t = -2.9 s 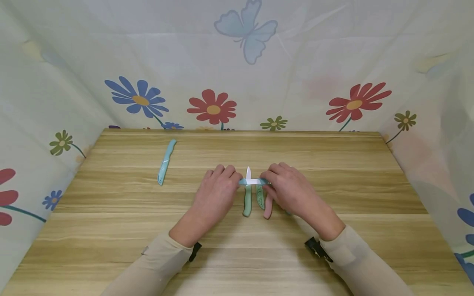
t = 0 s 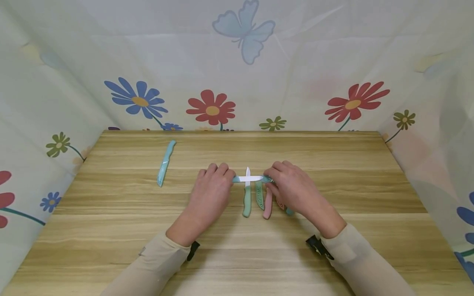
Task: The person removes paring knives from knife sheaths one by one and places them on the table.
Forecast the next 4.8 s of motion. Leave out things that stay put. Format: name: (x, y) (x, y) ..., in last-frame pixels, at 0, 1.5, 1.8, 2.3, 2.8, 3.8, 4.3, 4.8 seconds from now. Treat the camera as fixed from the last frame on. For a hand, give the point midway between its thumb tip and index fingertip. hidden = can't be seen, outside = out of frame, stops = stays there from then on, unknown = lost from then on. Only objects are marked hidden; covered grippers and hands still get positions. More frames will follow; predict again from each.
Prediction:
light blue paring knife: (236, 179) (229, 174) (225, 173) (218, 174) (218, 177) (224, 179) stops
light blue knife sheath: (267, 179) (267, 174) (264, 173) (248, 175) (239, 188) (235, 209) (235, 215) (235, 214)
left hand: (227, 180) (219, 178) (216, 177) (210, 179) (212, 179) (219, 189) stops
right hand: (260, 180) (261, 176) (259, 176) (243, 173) (233, 174) (230, 187) stops

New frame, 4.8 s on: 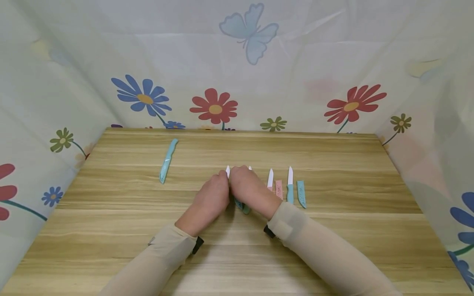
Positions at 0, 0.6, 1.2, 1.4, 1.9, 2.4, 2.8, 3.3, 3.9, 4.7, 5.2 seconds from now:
light blue paring knife: (227, 174) (228, 172) (225, 185) stops
light blue paring knife: (169, 156) (169, 156) (169, 156) (169, 156) (169, 156) (169, 156) (172, 147) (175, 139) (174, 147) (174, 158) (182, 161)
light blue knife sheath: (164, 171) (164, 171) (164, 171) (164, 171) (164, 171) (164, 171) (164, 171) (164, 171) (167, 168) (175, 174) (190, 176)
left hand: (221, 184) (221, 183) (216, 176) (216, 173) (208, 165) (191, 155) (177, 144) (170, 141) (170, 141) (171, 150) (174, 153)
right hand: (230, 183) (231, 182) (231, 176) (231, 175) (233, 179) (229, 179) (223, 178) (217, 179) (214, 177) (204, 178) (199, 183)

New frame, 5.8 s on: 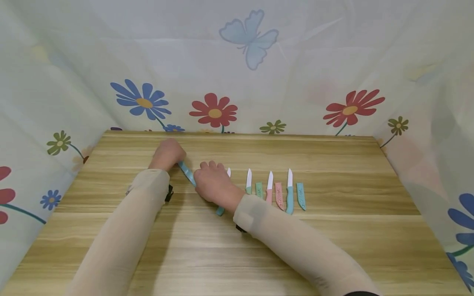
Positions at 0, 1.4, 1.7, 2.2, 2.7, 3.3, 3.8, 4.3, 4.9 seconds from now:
light blue paring knife: (184, 169) (205, 160) (213, 161) (227, 164) (240, 164) (251, 166) stops
light blue knife sheath: (192, 178) (215, 169) (223, 169) (238, 171) (253, 169) (263, 169) stops
left hand: (175, 158) (186, 141) (190, 142) (201, 148) (210, 153) (222, 162) (225, 166) (224, 165) (227, 158)
right hand: (197, 187) (217, 176) (226, 176) (239, 176) (251, 172) (261, 170) stops

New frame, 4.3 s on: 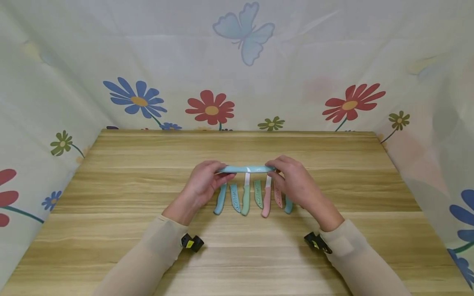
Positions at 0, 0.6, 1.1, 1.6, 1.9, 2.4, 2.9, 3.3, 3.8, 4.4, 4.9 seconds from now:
light blue paring knife: (244, 169) (243, 169) (243, 169) (242, 172) (242, 173) (243, 173) (243, 175) (243, 176) (244, 181) (247, 186) (246, 186)
light blue knife sheath: (261, 169) (261, 169) (260, 169) (259, 171) (259, 172) (260, 172) (260, 175) (261, 176) (261, 181) (260, 186) (259, 186)
left hand: (222, 163) (224, 157) (231, 162) (236, 171) (235, 173) (235, 175) (235, 177) (235, 178) (238, 182) (243, 186) (243, 186)
right hand: (261, 170) (261, 170) (260, 171) (258, 172) (258, 173) (258, 173) (258, 176) (257, 176) (252, 180) (250, 186) (251, 188)

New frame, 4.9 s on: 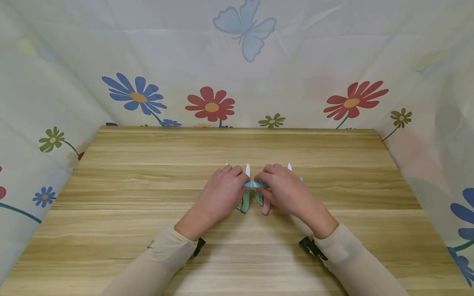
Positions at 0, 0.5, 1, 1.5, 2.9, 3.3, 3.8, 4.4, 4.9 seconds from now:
light blue knife sheath: (259, 184) (259, 184) (259, 184) (260, 184) (263, 182) (264, 182) (265, 181) stops

